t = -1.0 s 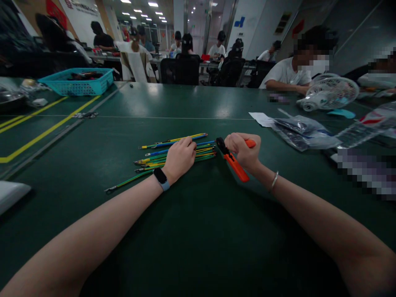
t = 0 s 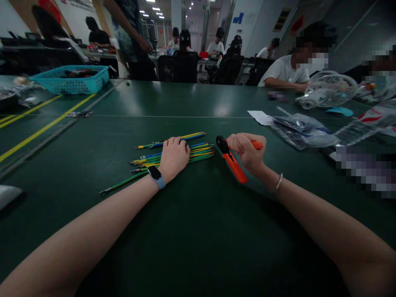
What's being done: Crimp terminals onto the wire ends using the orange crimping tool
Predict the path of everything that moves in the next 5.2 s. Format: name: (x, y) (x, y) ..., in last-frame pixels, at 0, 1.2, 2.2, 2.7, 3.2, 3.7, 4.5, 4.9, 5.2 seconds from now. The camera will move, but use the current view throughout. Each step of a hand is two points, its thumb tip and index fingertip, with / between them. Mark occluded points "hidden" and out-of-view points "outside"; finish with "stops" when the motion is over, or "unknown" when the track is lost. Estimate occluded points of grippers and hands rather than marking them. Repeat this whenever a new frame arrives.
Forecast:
blue wire: (173, 146) (181, 147) (182, 149) (182, 149) (182, 146) (184, 147) (176, 146) hidden hidden
left hand: (188, 145)/(186, 144) (189, 147)/(194, 147) (191, 151)/(200, 154) (188, 151)/(199, 153) (185, 149)/(196, 149) (186, 150)/(197, 150) (181, 148)/(187, 147) (183, 146)/(187, 145) (187, 146)/(187, 142)
right hand: (235, 135)/(243, 153) (243, 128)/(249, 150) (249, 127)/(251, 149) (241, 134)/(248, 154) (236, 143)/(244, 159) (235, 156)/(238, 167) (239, 131)/(248, 150) stops

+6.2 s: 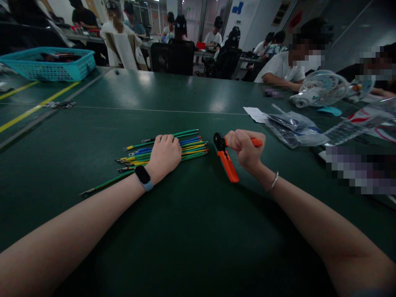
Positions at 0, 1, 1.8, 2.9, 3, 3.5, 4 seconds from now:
orange crimping tool: (228, 152) (229, 150) (228, 151) (220, 161) (223, 160) (229, 151) (231, 150)
yellow-green wire: hidden (177, 144) (174, 144) (170, 144) (170, 145) (167, 143) hidden
yellow-green wire with black sleeve: (163, 139) (170, 134) stops
left hand: (181, 143)/(178, 146) (182, 147)/(191, 145) (181, 146)/(190, 145) (182, 150)/(192, 151) (182, 150)/(193, 151) (179, 145)/(188, 146) (169, 143)/(178, 142)
right hand: (234, 130)/(242, 150) (237, 127)/(243, 148) (236, 131)/(243, 152) (209, 175)/(222, 180) (210, 171)/(224, 179) (242, 126)/(243, 148) (249, 123)/(249, 145)

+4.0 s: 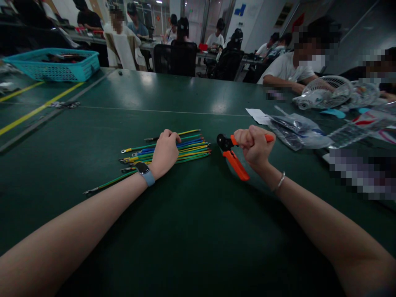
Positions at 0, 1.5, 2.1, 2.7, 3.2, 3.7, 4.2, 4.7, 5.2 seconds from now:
bundle of colored wires: (166, 152) (166, 152) (166, 152) (166, 152) (166, 152) (166, 151) (167, 152) (167, 152) (165, 140)
yellow-green wire with black sleeve: (173, 135) (189, 145) (188, 144) (187, 144) (189, 144) (166, 141) hidden hidden hidden
long green-yellow wire: (147, 168) (147, 168) (147, 168) (147, 168) (147, 168) (147, 168) (149, 170) (150, 171) (148, 154)
left hand: (172, 143)/(180, 143) (189, 149)/(193, 148) (187, 147)/(192, 147) (189, 148)/(194, 149) (186, 148)/(195, 149) (168, 139)/(171, 141) (186, 153)/(175, 141) (189, 155)/(174, 138) (185, 141)/(171, 128)
right hand: (253, 124)/(253, 147) (250, 127)/(252, 148) (238, 140)/(245, 157) (239, 143)/(243, 160) (243, 125)/(248, 148) (245, 120)/(249, 144) (240, 125)/(244, 147) (242, 123)/(246, 146) (243, 123)/(247, 147)

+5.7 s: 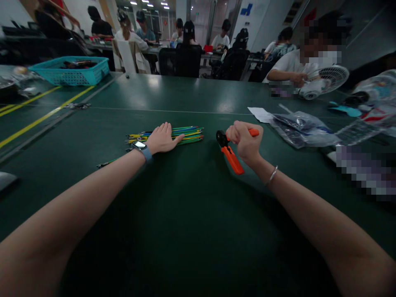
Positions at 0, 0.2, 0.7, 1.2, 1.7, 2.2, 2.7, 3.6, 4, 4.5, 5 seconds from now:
left hand: (184, 136)/(170, 126) (185, 139)/(172, 127) (185, 137)/(172, 126) (185, 138)/(173, 126) (180, 129)/(173, 124) (183, 124)/(172, 119) (183, 128)/(173, 122) stops

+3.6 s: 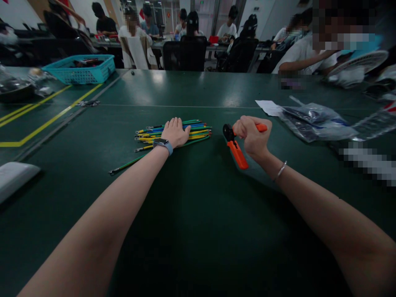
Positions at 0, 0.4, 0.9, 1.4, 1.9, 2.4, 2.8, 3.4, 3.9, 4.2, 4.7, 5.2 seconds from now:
orange crimping tool: (236, 142) (235, 141) (234, 140) (233, 140) (235, 141) (236, 142) (235, 142) (231, 139) (229, 143) (229, 143) (228, 143) (226, 145)
right hand: (241, 114)/(246, 137) (241, 114)/(246, 137) (238, 114)/(246, 137) (238, 114)/(246, 137) (238, 117)/(244, 138) (238, 117)/(244, 138) (238, 118)/(244, 139) (234, 120)/(243, 139) (241, 115)/(246, 141) (246, 112)/(249, 140) (251, 109)/(249, 139) (238, 122)/(245, 146)

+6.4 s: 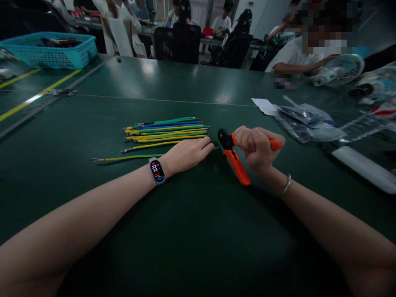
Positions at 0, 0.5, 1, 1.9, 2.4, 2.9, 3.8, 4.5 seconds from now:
orange crimping tool: (235, 151) (236, 152) (233, 148) (228, 147) (231, 146) (227, 146) stops
left hand: (207, 150)/(209, 149) (194, 139)/(193, 138) (194, 139)/(193, 139) (194, 136)/(196, 135) (200, 142)/(203, 139) (198, 139)/(205, 135) (200, 140)/(205, 139) (192, 135)/(193, 135)
right hand: (253, 127)/(254, 152) (251, 131)/(254, 154) (248, 128)/(248, 138) (230, 142)/(257, 145) (225, 142)/(247, 149) (219, 146)/(245, 148) (217, 143)/(234, 148) (221, 143)/(241, 149)

